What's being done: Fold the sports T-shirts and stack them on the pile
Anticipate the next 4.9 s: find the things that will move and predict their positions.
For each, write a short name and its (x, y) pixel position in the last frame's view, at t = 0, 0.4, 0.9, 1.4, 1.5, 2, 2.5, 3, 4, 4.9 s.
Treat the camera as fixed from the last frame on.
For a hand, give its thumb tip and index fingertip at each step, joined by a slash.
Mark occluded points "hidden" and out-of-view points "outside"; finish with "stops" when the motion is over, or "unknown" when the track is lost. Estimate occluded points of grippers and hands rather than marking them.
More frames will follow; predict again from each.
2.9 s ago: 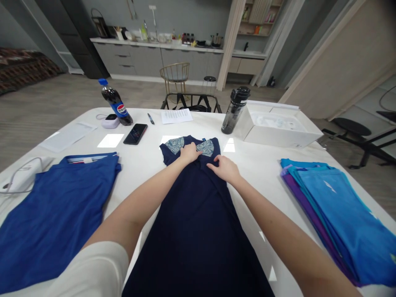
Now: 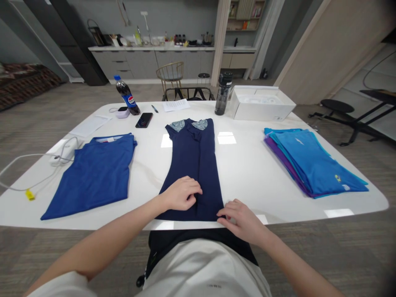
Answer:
navy T-shirt with patterned shoulders: (193, 167) (192, 173) (192, 176) (192, 171) (193, 172) (191, 163) stops
left hand: (194, 192)/(202, 193) (193, 129)/(190, 126) (190, 117)/(191, 118) (204, 145)/(203, 135) (203, 156)/(205, 147) (197, 201)/(204, 198) (198, 215)/(202, 212) (195, 213)/(197, 212) (188, 211)/(196, 205) (195, 203)/(194, 203)
right hand: (219, 216)/(218, 218) (213, 175)/(214, 180) (212, 159)/(212, 151) (209, 155)/(210, 147) (207, 154)/(208, 146) (207, 168)/(205, 165) (209, 196)/(206, 189) (206, 197)/(203, 188) (221, 215)/(220, 216) (214, 213)/(216, 216)

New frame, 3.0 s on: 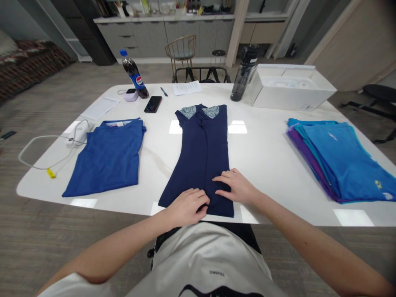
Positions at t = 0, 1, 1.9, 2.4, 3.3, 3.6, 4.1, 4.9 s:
navy T-shirt with patterned shoulders: (202, 157) (203, 162) (202, 158) (202, 159) (201, 161) (202, 160) (202, 166) (202, 154)
left hand: (205, 207)/(207, 206) (198, 204)/(207, 199) (205, 197)/(204, 197) (215, 206)/(215, 200) (197, 205)/(199, 204) (206, 193)/(204, 192) (181, 122)/(178, 117) (191, 101)/(191, 102)
right hand: (216, 192)/(213, 181) (232, 211)/(231, 213) (225, 208)/(226, 212) (225, 211)/(226, 213) (226, 209)/(224, 208) (224, 174)/(224, 176) (205, 117)/(204, 110) (189, 95)/(195, 105)

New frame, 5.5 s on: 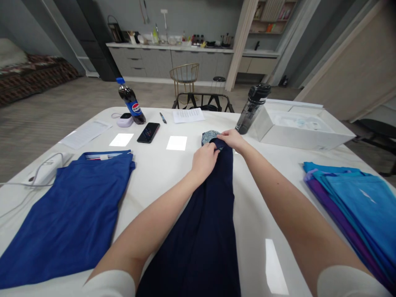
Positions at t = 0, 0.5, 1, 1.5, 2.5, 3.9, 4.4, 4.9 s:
navy T-shirt with patterned shoulders: (209, 210) (208, 224) (210, 227) (215, 240) (215, 243) (218, 177) (215, 168) (215, 169)
left hand: (218, 152)/(216, 152) (209, 191)/(211, 180) (193, 243)/(189, 237) outside outside (213, 148)/(210, 144) (207, 145)/(201, 134) (206, 186)/(196, 192)
right hand: (215, 137)/(218, 140) (218, 158)/(219, 155) (210, 202)/(204, 193) (213, 233)/(208, 232) outside (237, 153)/(236, 155) (230, 143)/(230, 139) (227, 155)/(231, 159)

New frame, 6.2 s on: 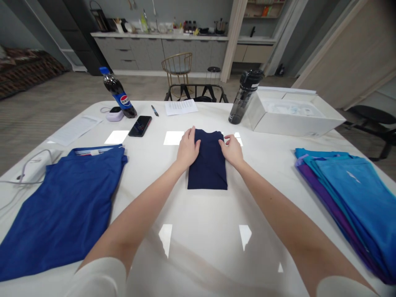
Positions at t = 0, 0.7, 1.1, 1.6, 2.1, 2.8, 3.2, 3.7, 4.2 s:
navy T-shirt with patterned shoulders: (208, 161) (209, 163) (209, 163) (209, 164) (209, 162) (209, 176) (213, 186) (219, 234) (218, 240)
left hand: (199, 142)/(197, 131) (211, 195)/(214, 178) (212, 198)/(211, 181) (211, 146)/(208, 138) (212, 151)/(210, 141) (211, 191)/(206, 170) (203, 203)/(205, 192) (200, 184)/(191, 174) (206, 184)/(202, 179)
right hand: (220, 141)/(223, 142) (220, 182)/(229, 190) (223, 168)/(228, 175) (216, 142)/(214, 135) (215, 143)/(217, 135) (218, 188)/(219, 173) (227, 206)/(234, 209) (235, 194)/(241, 191) (233, 192)/(236, 188)

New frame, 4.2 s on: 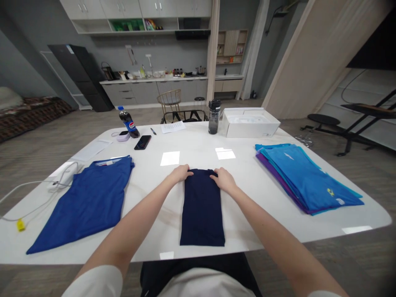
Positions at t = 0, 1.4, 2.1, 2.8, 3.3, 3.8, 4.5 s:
navy T-shirt with patterned shoulders: (202, 206) (296, 174) (299, 172) stops
royal blue polo shirt with striped trim: (90, 200) (90, 200) (94, 202) (99, 201) (99, 200) (101, 187) (221, 170)
left hand: (193, 174)/(190, 172) (253, 154)/(253, 145) (114, 173)/(111, 166) (103, 178)/(101, 180) (100, 181)/(101, 182) (107, 143)/(109, 144) (236, 183)/(238, 185)
right hand: (212, 176)/(214, 174) (299, 154)/(306, 146) (196, 164)/(198, 165) (198, 164)/(199, 165) (197, 164)/(199, 166) (197, 162)/(198, 165) (236, 176)/(237, 170)

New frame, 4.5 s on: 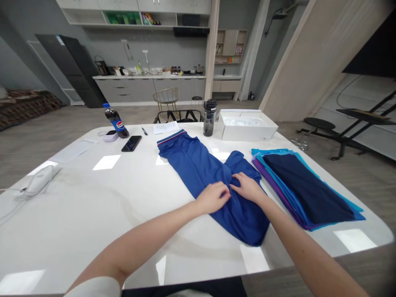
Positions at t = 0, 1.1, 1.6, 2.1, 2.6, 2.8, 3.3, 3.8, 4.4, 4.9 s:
royal blue polo shirt with striped trim: (213, 177) (177, 208) (172, 205) (169, 198) (169, 197) (172, 195) (181, 184) (180, 170) (182, 176) (184, 177)
left hand: (229, 194)/(232, 196) (166, 146)/(171, 150) (165, 169)/(165, 166) unknown
right hand: (230, 184)/(231, 177) (207, 167)/(207, 169) (180, 164)/(178, 158) (185, 162)/(185, 164) (173, 165)/(175, 166) (217, 152)/(216, 153) (213, 153)/(214, 147) (193, 134)/(193, 135) (209, 151)/(214, 147) (218, 151)/(222, 146)

